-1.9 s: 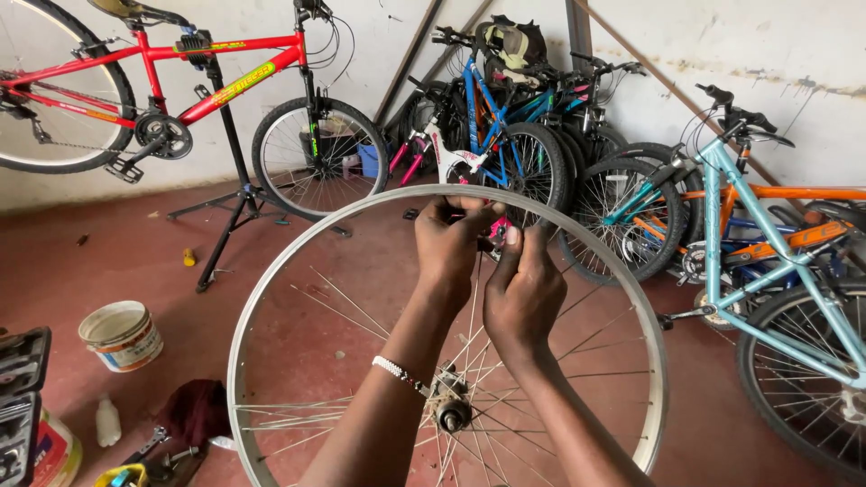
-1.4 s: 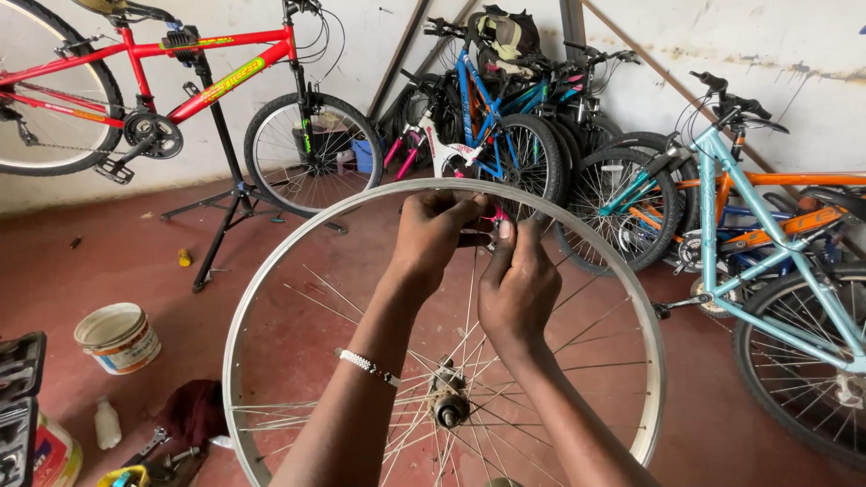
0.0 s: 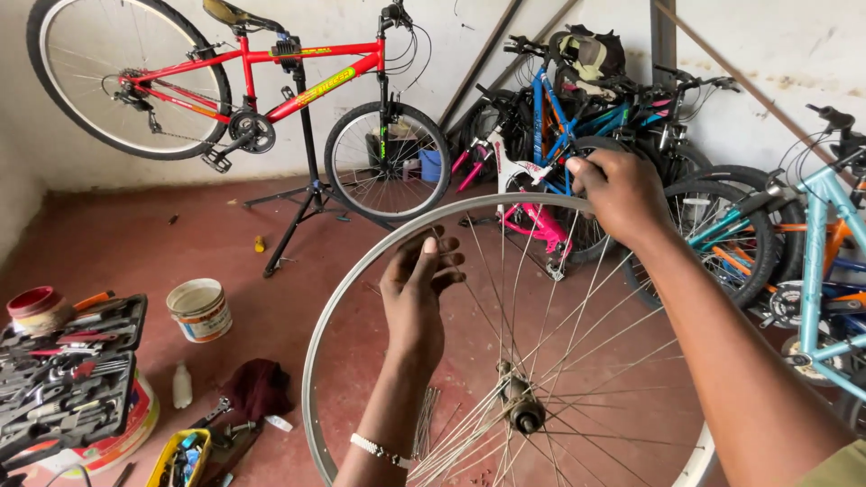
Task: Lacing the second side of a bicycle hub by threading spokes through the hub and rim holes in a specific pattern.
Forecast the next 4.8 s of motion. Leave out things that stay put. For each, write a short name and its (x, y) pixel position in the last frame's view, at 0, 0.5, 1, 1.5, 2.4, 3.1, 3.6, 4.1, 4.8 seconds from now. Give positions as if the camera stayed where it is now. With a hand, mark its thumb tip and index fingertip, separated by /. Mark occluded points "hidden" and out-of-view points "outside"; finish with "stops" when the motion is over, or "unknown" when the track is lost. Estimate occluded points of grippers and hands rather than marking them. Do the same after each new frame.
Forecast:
left hand: (433, 241)/(439, 237) (460, 252)/(471, 252) (491, 244)/(513, 244) (520, 253)/(540, 255) (517, 252)/(539, 256) (521, 254)/(541, 255) (522, 255)/(544, 255) (523, 255)/(546, 255) (522, 253)/(536, 236)
right hand: (573, 160)/(575, 191) (580, 162)/(580, 192) (627, 157)/(609, 168) (522, 193)/(507, 182) (510, 196)/(495, 193) stops

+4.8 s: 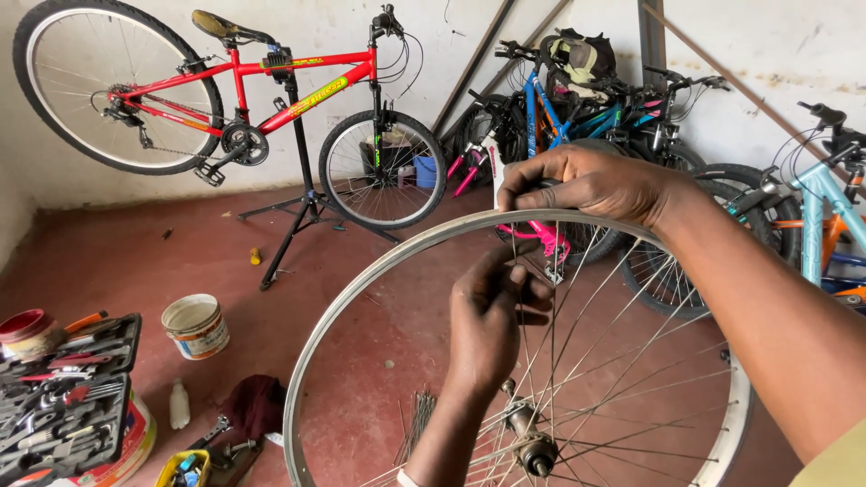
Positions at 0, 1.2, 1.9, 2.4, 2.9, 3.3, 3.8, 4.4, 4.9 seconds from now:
left hand: (521, 266)/(536, 248) (517, 242)/(517, 237) (515, 238)/(518, 232) (514, 241)/(518, 238) (518, 232)/(521, 234) (518, 233)/(521, 235) (509, 241)/(505, 238) (502, 207)/(527, 216) (510, 198)/(529, 214)
right hand: (510, 209)/(496, 211) (515, 213)/(503, 207) (514, 213)/(503, 211) (514, 216)/(503, 212) (515, 214)/(502, 210) (515, 210)/(492, 205) (517, 193)/(507, 191) (679, 166)/(662, 165) (527, 333)/(521, 340)

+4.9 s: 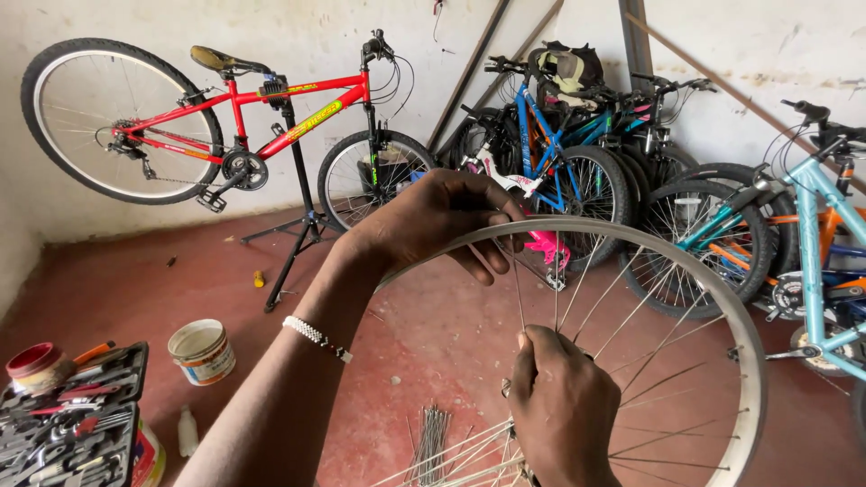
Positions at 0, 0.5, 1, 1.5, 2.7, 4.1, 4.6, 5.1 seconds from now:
left hand: (505, 213)/(524, 228) (546, 212)/(518, 218) (514, 191)/(511, 166) (503, 212)/(526, 205) (488, 313)/(491, 376) (512, 286)/(531, 309) (569, 239)/(577, 236) (573, 240)/(576, 249)
right hand: (530, 342)/(525, 350) (535, 343)/(529, 343) (588, 314)/(580, 297) (579, 195)/(571, 201) (566, 206)/(560, 214) (579, 198)/(572, 206) (591, 200)/(582, 211) (595, 203)/(587, 216)

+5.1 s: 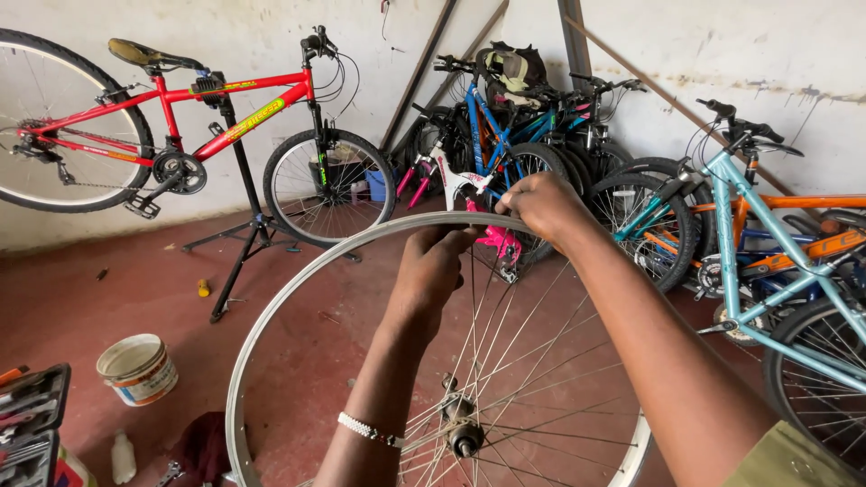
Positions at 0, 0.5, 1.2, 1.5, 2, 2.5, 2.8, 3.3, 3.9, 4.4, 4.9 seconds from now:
silver bicycle wheel, partly laced: (457, 415) (452, 408) (449, 393) (450, 391) (452, 390) (446, 401) stops
left hand: (473, 231)/(478, 240) (474, 231)/(458, 231) (471, 226)/(462, 232) (469, 219)/(483, 224) (483, 224)/(474, 226) (473, 222)/(474, 227) (474, 223)/(464, 228) (470, 225)/(475, 222) (459, 220)/(467, 227) (478, 219)/(446, 229) (466, 215)/(478, 219)
right hand: (505, 196)/(500, 208) (493, 200)/(491, 206) (490, 204)/(484, 214) (489, 203)/(484, 212) (496, 206)/(491, 212) (491, 201)/(488, 206) (493, 202)/(490, 207) (487, 201)/(486, 206) stops

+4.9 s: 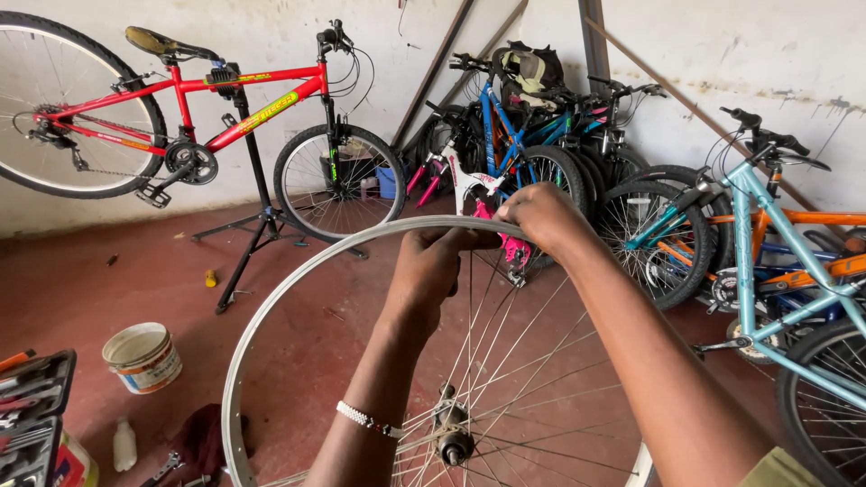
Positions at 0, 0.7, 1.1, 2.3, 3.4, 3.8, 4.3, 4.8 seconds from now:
left hand: (481, 230)/(493, 234) (483, 234)/(475, 234) (478, 231)/(469, 241) (485, 240)/(474, 244) (489, 236)/(485, 244) (479, 247)/(487, 242) (479, 239)/(484, 239) (501, 238)/(481, 241)

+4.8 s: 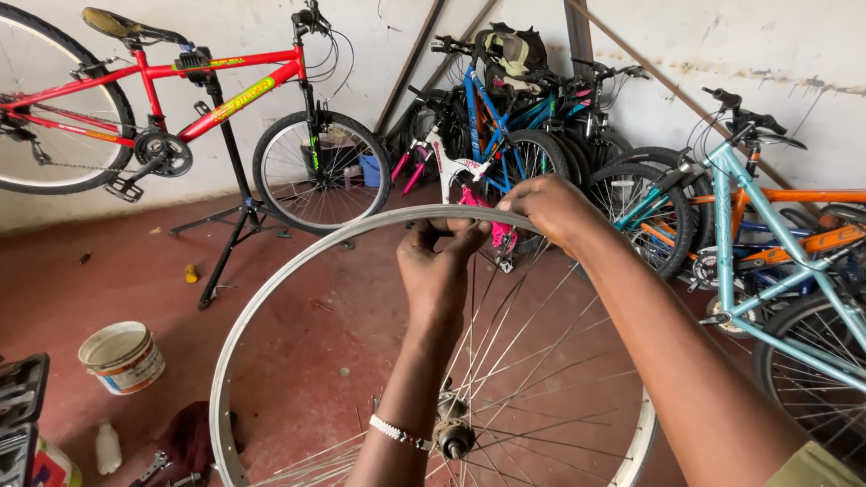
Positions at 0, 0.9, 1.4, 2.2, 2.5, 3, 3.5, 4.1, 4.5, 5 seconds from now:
left hand: (492, 223)/(472, 228) (491, 233)/(471, 241) (490, 226)/(487, 224) (482, 225)/(478, 232) (494, 227)/(475, 237) (476, 234)/(472, 231) (469, 229)/(479, 233) (482, 234)/(480, 229) (495, 227)/(473, 229) (481, 231)/(486, 231)

